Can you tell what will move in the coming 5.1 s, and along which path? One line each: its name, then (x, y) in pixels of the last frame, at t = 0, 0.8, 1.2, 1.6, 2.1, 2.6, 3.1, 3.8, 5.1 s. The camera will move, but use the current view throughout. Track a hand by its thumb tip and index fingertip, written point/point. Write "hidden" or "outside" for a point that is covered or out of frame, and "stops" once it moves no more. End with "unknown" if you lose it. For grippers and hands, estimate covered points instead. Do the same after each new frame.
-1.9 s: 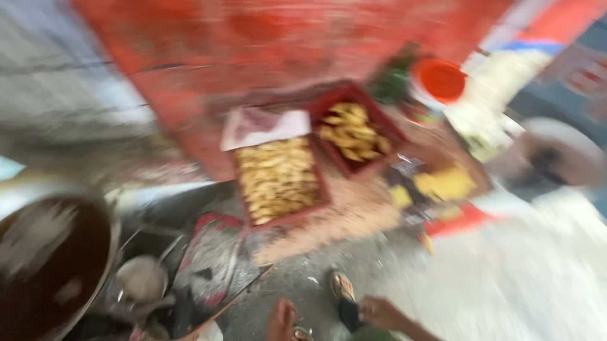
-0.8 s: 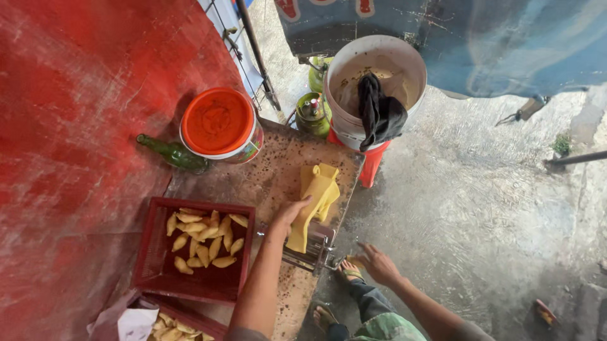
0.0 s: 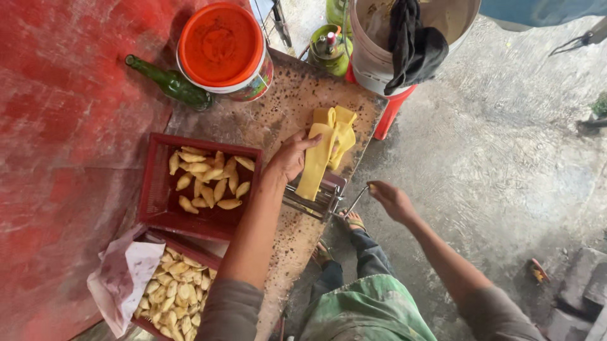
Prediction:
long yellow dough strip: (322, 150) (328, 147) (326, 145) (330, 143) (328, 140) (330, 146) (328, 149) (336, 149) (310, 202)
pasta machine crank handle: (371, 189) (389, 189) (388, 188) (390, 188) (369, 206) (352, 260) (353, 267) (374, 195) (375, 192)
left hand: (318, 136)/(326, 132) (324, 124)/(334, 122) (321, 120)/(329, 116) (327, 115)/(332, 107) (328, 108)/(336, 104) (335, 116)/(335, 110) (336, 126)/(332, 117) (318, 195)/(314, 188) (278, 280)/(284, 275)
right hand: (365, 199)/(364, 190) (381, 207)/(374, 203) (384, 207)/(377, 205) (385, 204)/(379, 203) (369, 216)/(367, 214) (356, 249)/(355, 249) (371, 254)/(365, 258) (375, 206)/(374, 201) (377, 186)/(378, 183)

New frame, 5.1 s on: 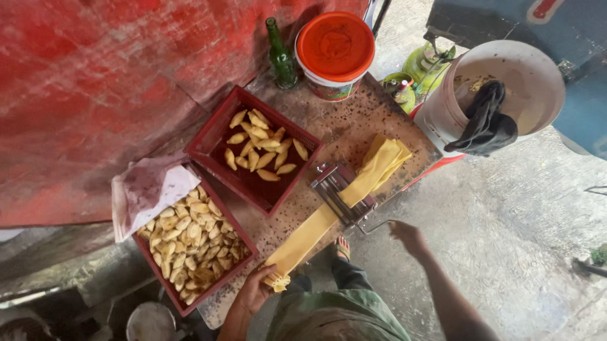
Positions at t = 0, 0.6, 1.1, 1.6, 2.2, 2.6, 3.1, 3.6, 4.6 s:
long yellow dough strip: (332, 210) (316, 232) (309, 236) (367, 182) (366, 182) (366, 179) (356, 189) (358, 185) (337, 208)
pasta machine crank handle: (394, 226) (385, 240) stops
left hand: (273, 265)/(278, 264) (246, 318)/(252, 305) (257, 280)/(261, 263) (331, 221)/(329, 214) (323, 215)/(328, 211) (334, 208)/(335, 206) (329, 220)/(340, 216) (327, 223)/(325, 220) (285, 261)/(292, 258)
right hand: (394, 223)/(394, 222) (305, 268)/(286, 277) (317, 236)/(313, 225) (360, 199)/(363, 182) (332, 222)/(336, 208) (352, 203)/(351, 203) (326, 235)/(325, 227) (339, 215)/(341, 209) (228, 254)/(221, 246)

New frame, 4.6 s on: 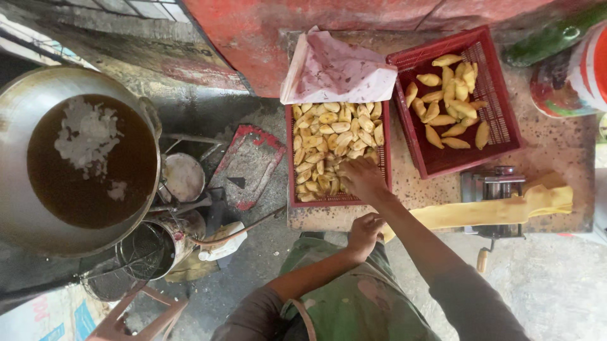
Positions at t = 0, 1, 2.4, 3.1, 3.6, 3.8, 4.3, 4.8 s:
long yellow dough strip: (479, 212) (476, 219) (482, 220) (494, 219) (496, 215) stops
dough-wrapped banana piece: hidden (370, 245) (381, 244) (466, 114) stops
dough-wrapped banana piece: hidden hidden hidden hidden hidden hidden (429, 235) (420, 223)
left hand: (384, 219)/(387, 220) (353, 239)/(365, 226) (390, 235)/(383, 237) (454, 218)/(441, 195) (429, 230)/(424, 229) (423, 227)/(421, 226) (413, 222)/(418, 224) (409, 224)/(415, 220)
right hand: (346, 180)/(346, 169) (365, 245)/(362, 243) (392, 234)/(381, 230) (417, 251)/(402, 260) (366, 195)/(358, 185) (365, 193)/(359, 186) (422, 234)/(428, 224) (413, 224)/(418, 210)

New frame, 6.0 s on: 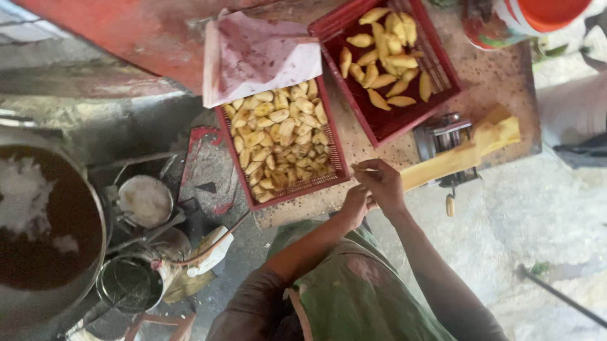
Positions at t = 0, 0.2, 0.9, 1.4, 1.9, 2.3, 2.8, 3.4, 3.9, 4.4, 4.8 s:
long yellow dough strip: (455, 158) (453, 161) (446, 161) (450, 159) (454, 157) (462, 153) (466, 150) (519, 143) (446, 165) stops
dough-wrapped banana piece: (380, 196) (380, 198) (371, 199) (365, 200) (374, 197) (382, 187) (374, 183) (359, 88) (399, 63) stops
left hand: (374, 184)/(380, 183) (374, 190)/(379, 187) (362, 184)/(367, 184) (374, 195)/(371, 192) (390, 189)/(375, 201) (400, 175)/(400, 184) (404, 168)/(400, 172) (364, 84)/(367, 92) (387, 195)/(388, 185) (371, 189)/(372, 188) (369, 190)/(376, 188)
right hand: (359, 174)/(361, 167) (392, 194)/(396, 188) (367, 193)/(365, 189) (388, 201)/(377, 196) (394, 191)/(385, 190) (400, 186)/(385, 191) (410, 172)/(397, 173) outside/(598, 140) (350, 197)/(348, 189) (314, 175)/(308, 168) (373, 192)/(379, 184)

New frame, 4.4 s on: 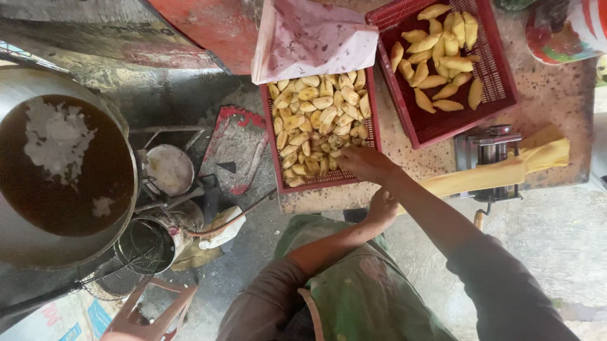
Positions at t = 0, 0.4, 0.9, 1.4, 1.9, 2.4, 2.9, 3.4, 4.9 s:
long yellow dough strip: (484, 176) (488, 175) (489, 175) (494, 173) (494, 175) (483, 178) (482, 177) (492, 178) (540, 170)
dough-wrapped banana piece: hidden hidden (404, 193) (406, 196) (408, 199) (389, 205) (378, 210) (388, 208) (462, 93)
left hand: (401, 192)/(402, 192) (399, 193)/(406, 193) (396, 190)/(401, 190) (404, 193)/(407, 191) (390, 195)/(396, 193) (385, 195)/(390, 194) (387, 196)/(389, 192) (410, 204)/(397, 215) (458, 140)/(460, 160)
right hand: (346, 169)/(340, 161) (406, 196)/(414, 189) (396, 189)/(399, 177) (360, 154)/(354, 149) (411, 195)/(413, 184) (410, 206)/(413, 198) (393, 212)/(382, 203) (415, 207)/(406, 202) outside/(574, 197)

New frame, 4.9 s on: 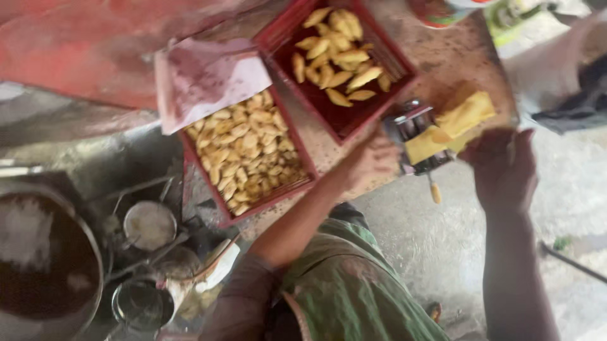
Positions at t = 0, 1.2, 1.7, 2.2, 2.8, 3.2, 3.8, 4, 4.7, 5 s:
long yellow dough strip: (446, 131) (377, 157) (376, 159) (383, 156) stops
banana slice: hidden (308, 197) (310, 221) hidden hidden hidden hidden hidden hidden hidden
left hand: (372, 124)/(389, 139) (297, 206)/(302, 205) (307, 207)/(314, 208) (309, 207)/(314, 205) stops
right hand: (517, 137)/(481, 147) (308, 201)/(308, 190) (309, 215)/(301, 200) (316, 198)/(312, 184) (311, 169)/(304, 165) (315, 171)/(306, 167) (305, 175)/(296, 178) (301, 177)/(294, 179) (302, 175)/(292, 171) (302, 178)/(296, 170)

